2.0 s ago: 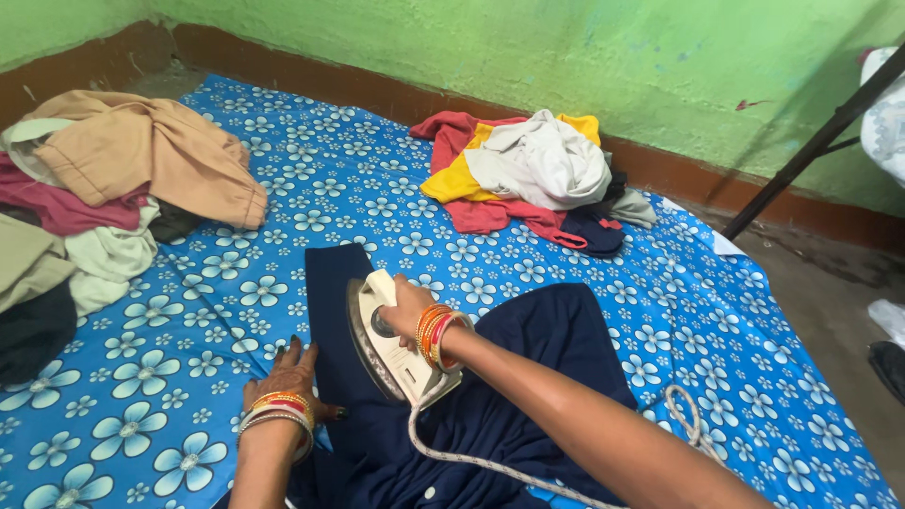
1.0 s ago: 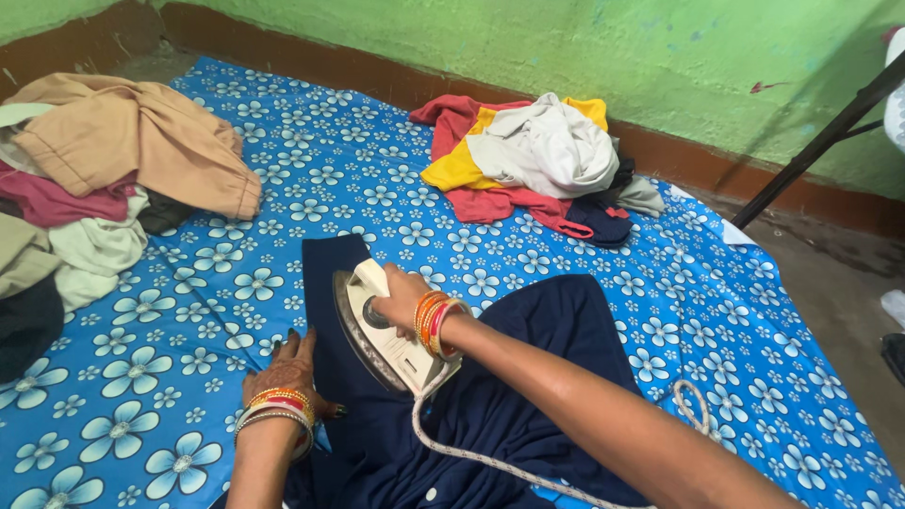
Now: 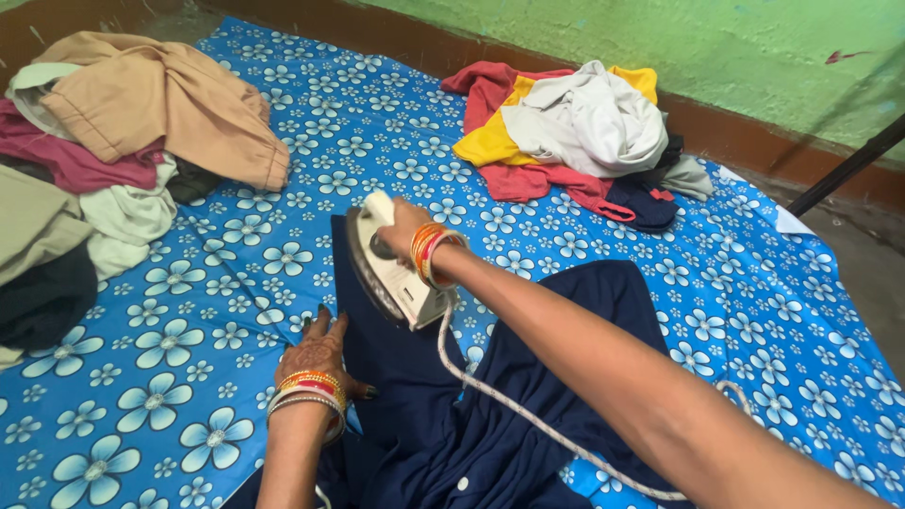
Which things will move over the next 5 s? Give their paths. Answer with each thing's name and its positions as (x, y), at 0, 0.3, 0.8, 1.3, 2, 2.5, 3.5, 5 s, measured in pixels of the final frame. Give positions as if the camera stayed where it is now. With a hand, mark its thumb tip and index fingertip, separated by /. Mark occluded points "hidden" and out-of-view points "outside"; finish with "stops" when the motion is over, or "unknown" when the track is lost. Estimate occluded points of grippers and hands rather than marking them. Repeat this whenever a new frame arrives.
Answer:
cream clothes iron: (397, 264) (391, 270) (380, 271) (387, 272) (402, 303) (410, 295) (423, 295) (395, 355)
left hand: (371, 401)/(341, 313) (369, 403)/(339, 312) (371, 404)/(342, 314) (371, 403)/(340, 314) (369, 400)/(337, 314) (372, 398)/(339, 313) (369, 395)/(342, 310) (311, 390)/(289, 305)
right hand: (384, 230)/(392, 215) (384, 237)/(389, 221) (365, 237)/(370, 216) (369, 239)/(375, 219) (387, 271)/(398, 253) (397, 262)/(406, 244) (412, 258)/(423, 242) (375, 314)/(385, 297)

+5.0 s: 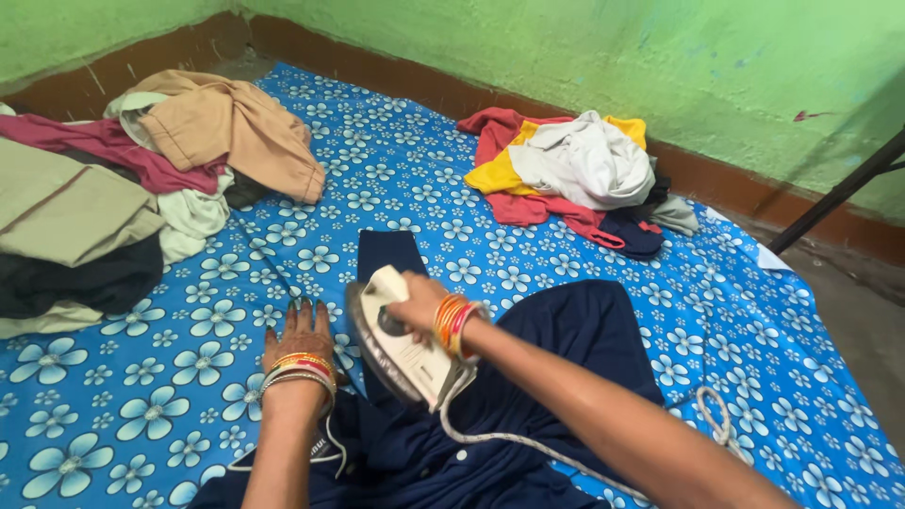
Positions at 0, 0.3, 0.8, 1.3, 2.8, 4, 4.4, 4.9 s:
cream clothes iron: (406, 344) (402, 338) (395, 345) (388, 325) (405, 328) (423, 298) (442, 323) (448, 301)
left hand: (329, 370)/(317, 294) (342, 370)/(309, 302) (339, 356)/(311, 307) (344, 351)/(315, 305) (357, 353)/(329, 303) (392, 384)/(372, 316) unknown
right hand: (391, 305)/(400, 293) (388, 305)/(398, 292) (384, 309)/(394, 291) (376, 291)/(388, 275) (391, 296)/(402, 283) (411, 267)/(421, 255) (433, 296)/(443, 266) (443, 273)/(454, 255)

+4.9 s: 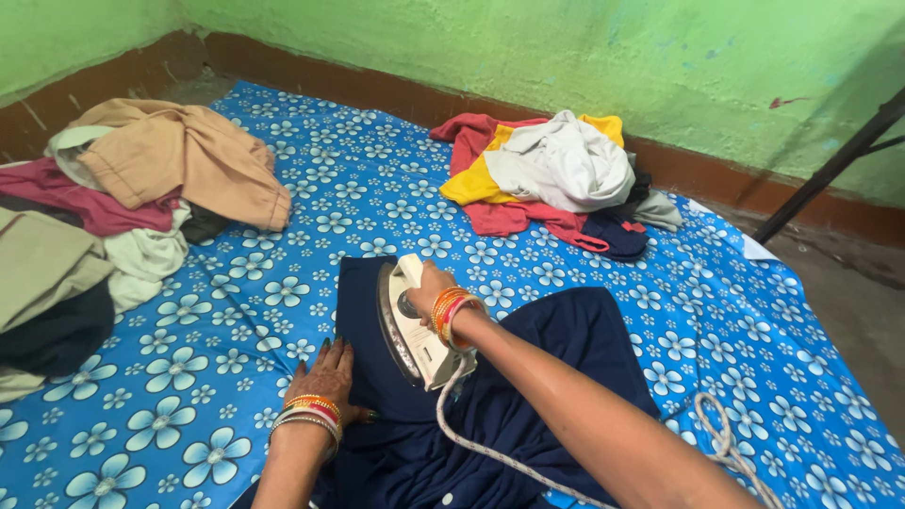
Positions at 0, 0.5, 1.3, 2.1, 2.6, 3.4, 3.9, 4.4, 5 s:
cream clothes iron: (420, 325) (419, 334) (402, 328) (411, 348) (494, 339) (716, 364) (699, 360) stops
navy long-sleeved shirt: (485, 424) (485, 424) (485, 424) (485, 424) (485, 424) (485, 424) (449, 421) (433, 301) (428, 298)
left hand: (373, 420)/(347, 341) (379, 407)/(353, 339) (381, 405)/(351, 337) (382, 404)/(340, 338) (388, 384)/(370, 327) (407, 443)/(377, 378) (361, 316)/(356, 299) (357, 133)/(303, 78) (360, 358)/(310, 325)
right hand: (416, 293)/(427, 273) (408, 306)/(419, 278) (390, 298)/(400, 275) (403, 319)/(408, 300) (484, 313)/(480, 283) (665, 304)/(678, 273) (538, 418)/(502, 356) (538, 228)/(544, 171) (583, 331)/(576, 290)

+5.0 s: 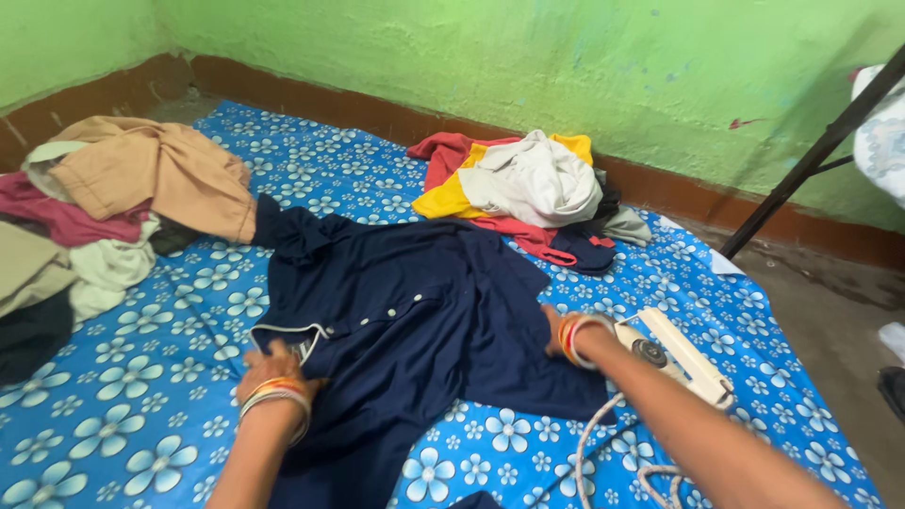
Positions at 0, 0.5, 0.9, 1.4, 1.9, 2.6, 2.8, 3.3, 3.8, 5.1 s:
navy long-sleeved shirt: (403, 318) (398, 315) (392, 308) (384, 298) (381, 290) (382, 288) (394, 293) (393, 292) stops
left hand: (324, 381)/(273, 348) (272, 279)/(245, 248) (296, 357)/(246, 323) (258, 336)/(247, 337) (293, 345)/(270, 321) (373, 478)/(384, 464) (392, 427)/(404, 421) (340, 402)/(368, 375) (358, 405)/(361, 362) (308, 313)/(303, 309)
right hand: (552, 348)/(546, 307) (585, 287)/(572, 263) (462, 340)/(470, 313) (465, 316)/(450, 308) (449, 312)/(450, 287) (418, 472)/(415, 436) (424, 434)/(417, 410) (431, 457)/(433, 420) (536, 403)/(517, 405) (406, 315)/(401, 311)

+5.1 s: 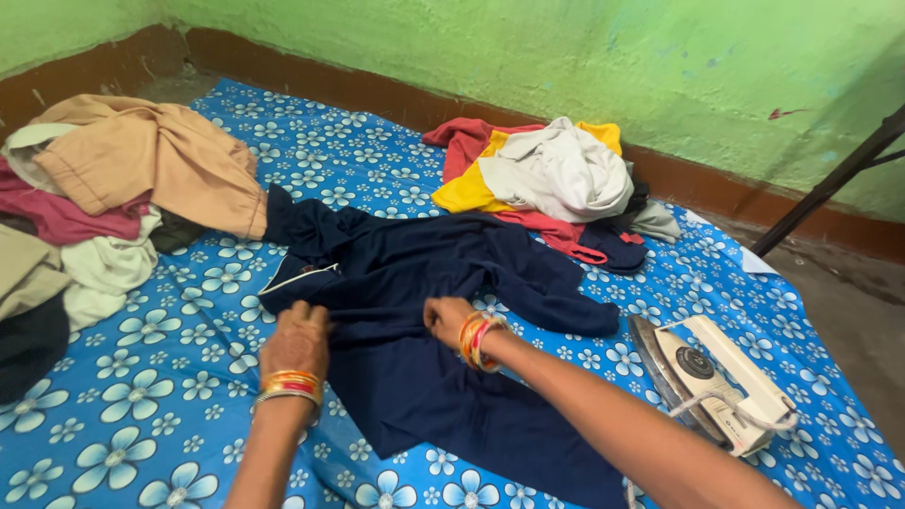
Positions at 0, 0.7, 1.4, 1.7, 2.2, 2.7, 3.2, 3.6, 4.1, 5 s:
cream clothes iron: (710, 385) (710, 385) (710, 385) (710, 385) (697, 384) (695, 365) (570, 450) (548, 441) (550, 484) (545, 466)
left hand: (332, 324)/(326, 319) (300, 306)/(299, 298) (415, 368)/(406, 348) (415, 365)/(392, 342) (582, 485)/(564, 440) (567, 464)/(562, 449) (467, 440)/(448, 385) (488, 445)/(461, 382) (487, 447)/(460, 384) (486, 453)/(462, 391)
right hand: (432, 324)/(427, 319) (411, 308)/(406, 299) (506, 437)/(507, 405) (570, 470)/(570, 459) (677, 318)/(686, 305) (711, 344)/(717, 326) (578, 430)/(581, 409) (552, 411)/(549, 402) (561, 466)/(554, 443) (553, 444)/(545, 432)

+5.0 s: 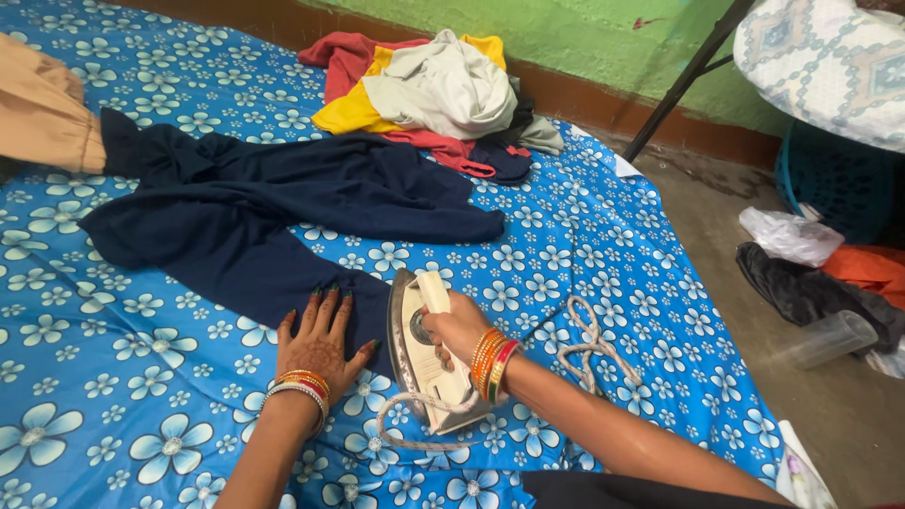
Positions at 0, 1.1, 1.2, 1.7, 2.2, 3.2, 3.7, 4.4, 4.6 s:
cream clothes iron: (436, 351) (428, 328) (426, 330) (413, 335) (387, 308) (384, 325) (376, 298) (374, 303) (371, 304)
left hand: (373, 343)/(346, 294) (293, 249)/(291, 233) (292, 248)/(286, 225) (322, 301)/(295, 263) (312, 300)/(280, 265) (315, 302)/(282, 265) (316, 303)/(283, 264) (312, 303)/(277, 266) (298, 298)/(263, 260)
right hand: (427, 322)/(421, 314) (419, 302)/(414, 294) (417, 303)/(414, 295) (406, 312)/(401, 305) (370, 281)/(366, 274) (371, 303)/(367, 296) (362, 273)/(358, 269) stops

